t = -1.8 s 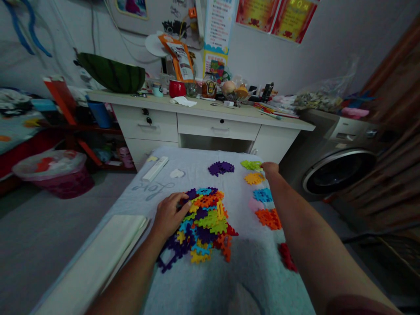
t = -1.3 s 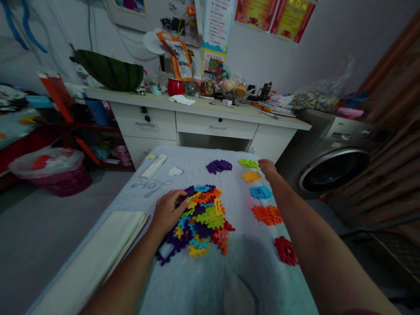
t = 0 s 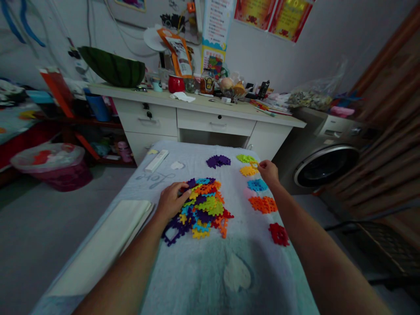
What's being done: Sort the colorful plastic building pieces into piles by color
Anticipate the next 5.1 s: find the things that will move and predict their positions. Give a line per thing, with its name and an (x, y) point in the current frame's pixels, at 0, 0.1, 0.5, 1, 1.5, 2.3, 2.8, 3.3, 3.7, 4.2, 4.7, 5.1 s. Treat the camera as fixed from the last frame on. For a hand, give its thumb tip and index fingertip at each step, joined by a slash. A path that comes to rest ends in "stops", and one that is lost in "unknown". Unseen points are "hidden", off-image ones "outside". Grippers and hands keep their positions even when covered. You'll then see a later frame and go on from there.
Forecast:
yellow plastic building piece: (255, 164) (258, 163) (253, 170) (247, 170) (251, 171) hidden hidden hidden hidden hidden hidden hidden
blue plastic building piece: (203, 181) (203, 181) (203, 181) (203, 181) (203, 181) (209, 177) (250, 184) (250, 185) hidden hidden hidden hidden
red plastic building piece: hidden hidden hidden hidden hidden hidden hidden (210, 182) (210, 182) (216, 191) (261, 215) (272, 233)
right hand: (260, 167)/(258, 166) (263, 167)/(261, 166) (259, 174)/(257, 171) (249, 171)/(246, 169) (215, 198)/(211, 195) (214, 181)/(212, 174) (258, 188)/(250, 180) (223, 194)/(219, 188) (217, 196)/(211, 193) (226, 191)/(221, 190) (272, 218)/(267, 216) (280, 237)/(271, 227)

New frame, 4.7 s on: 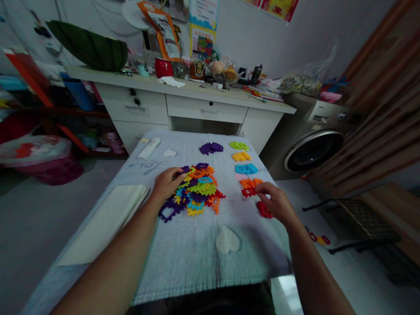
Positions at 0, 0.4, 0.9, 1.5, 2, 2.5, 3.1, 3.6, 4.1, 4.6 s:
red plastic building piece: (249, 192) (259, 206) (255, 206) (260, 207) hidden hidden hidden hidden hidden hidden
blue plastic building piece: (205, 180) (205, 180) (205, 180) (209, 180) (241, 166) (241, 167) hidden hidden hidden hidden
lime green plastic building piece: hidden hidden hidden (204, 187) (204, 187) (204, 187) (200, 186) (214, 179) (241, 145) (241, 143)
left hand: (184, 175)/(184, 172) (181, 172)/(181, 172) (179, 169)/(179, 169) (173, 169)/(173, 168) (170, 180)/(170, 178) (170, 181)/(170, 179) (177, 186)/(178, 181) (176, 185)/(177, 180) (177, 189)/(176, 183) (177, 188)/(175, 180)
right hand: (259, 194)/(255, 193) (266, 210)/(259, 202) (249, 201)/(247, 192) (218, 181)/(213, 179) (247, 167)/(245, 166) (225, 180)/(222, 177) (206, 191)/(202, 188) (221, 180)/(218, 180) (243, 149)/(246, 147) (244, 145)/(249, 143)

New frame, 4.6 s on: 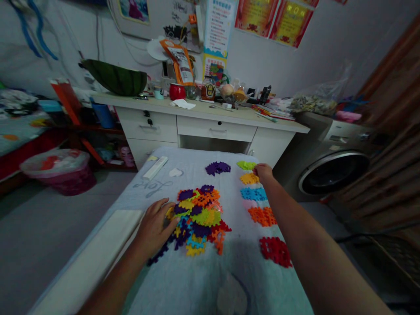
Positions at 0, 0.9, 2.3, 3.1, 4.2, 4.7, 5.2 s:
orange plastic building piece: hidden (212, 195) (229, 196) (269, 217) hidden hidden hidden
purple plastic building piece: (207, 189) (207, 189) (207, 189) (207, 189) (212, 180) (217, 171) (214, 171)
right hand: (253, 167)/(258, 165) (248, 163)/(249, 161) (236, 206)/(226, 190) (236, 215)/(230, 201) (216, 178)/(215, 182) (220, 172)/(222, 171) unknown

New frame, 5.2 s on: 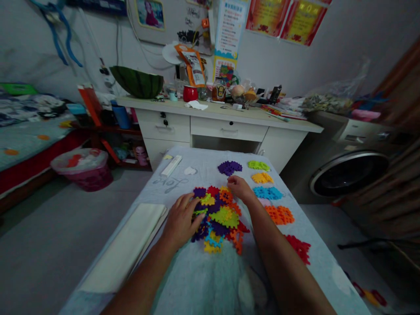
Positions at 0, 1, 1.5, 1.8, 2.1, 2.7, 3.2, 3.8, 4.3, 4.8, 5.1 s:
orange plastic building piece: (226, 196) (226, 196) (228, 194) (251, 199) (282, 207) (275, 211) (276, 213) hidden hidden hidden hidden
yellow plastic building piece: hidden hidden hidden (225, 191) (225, 191) (225, 191) (226, 190) (244, 176) (248, 173) (214, 193) (231, 178)
orange plastic building piece: hidden hidden hidden hidden hidden hidden hidden (238, 181) (242, 181) (205, 203) (197, 202)
left hand: (202, 213)/(200, 200) (204, 214)/(203, 203) (204, 214)/(203, 203) (204, 214)/(204, 204) (205, 214)/(203, 203) (203, 211)/(201, 201) (202, 211)/(200, 201) (202, 211)/(200, 202) (202, 212)/(200, 203) (205, 209)/(202, 195) (195, 205)/(198, 197)

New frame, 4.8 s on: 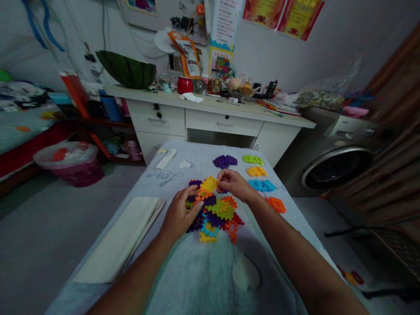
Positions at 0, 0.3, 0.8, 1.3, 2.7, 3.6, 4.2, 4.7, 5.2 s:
yellow plastic building piece: (209, 185) (227, 170) (252, 171) (259, 171) hidden hidden hidden hidden hidden
orange plastic building piece: (200, 194) (192, 194) (190, 195) (190, 197) (192, 199) stops
left hand: (200, 201)/(197, 188) (190, 197)/(193, 190) (192, 198)/(194, 192) (192, 198)/(193, 192) (194, 201)/(195, 196) (197, 202)/(196, 196) (197, 203)/(197, 194) stops
right hand: (217, 184)/(219, 181) (232, 173)/(234, 172) (258, 168)/(254, 169) (242, 177)/(239, 175) (226, 192)/(223, 183) stops

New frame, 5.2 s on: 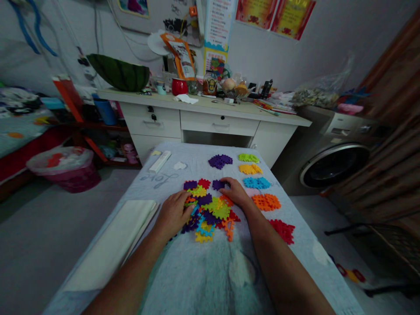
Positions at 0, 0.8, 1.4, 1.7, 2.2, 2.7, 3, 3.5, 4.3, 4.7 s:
purple plastic building piece: (219, 185) (219, 185) (219, 182) (221, 174) (221, 159) (220, 159) hidden hidden hidden hidden
red plastic building piece: (204, 184) (204, 184) (204, 184) (204, 184) (204, 184) (204, 184) (204, 183) (216, 174) (220, 176) (263, 203)
right hand: (221, 190)/(219, 181) (221, 188)/(221, 180) (221, 188)/(221, 181) (221, 179)/(223, 175) (223, 162)/(224, 158) (218, 173)/(215, 170) (208, 187)/(204, 179) (219, 176)/(216, 172) (222, 182)/(220, 175) (268, 208)/(263, 197)

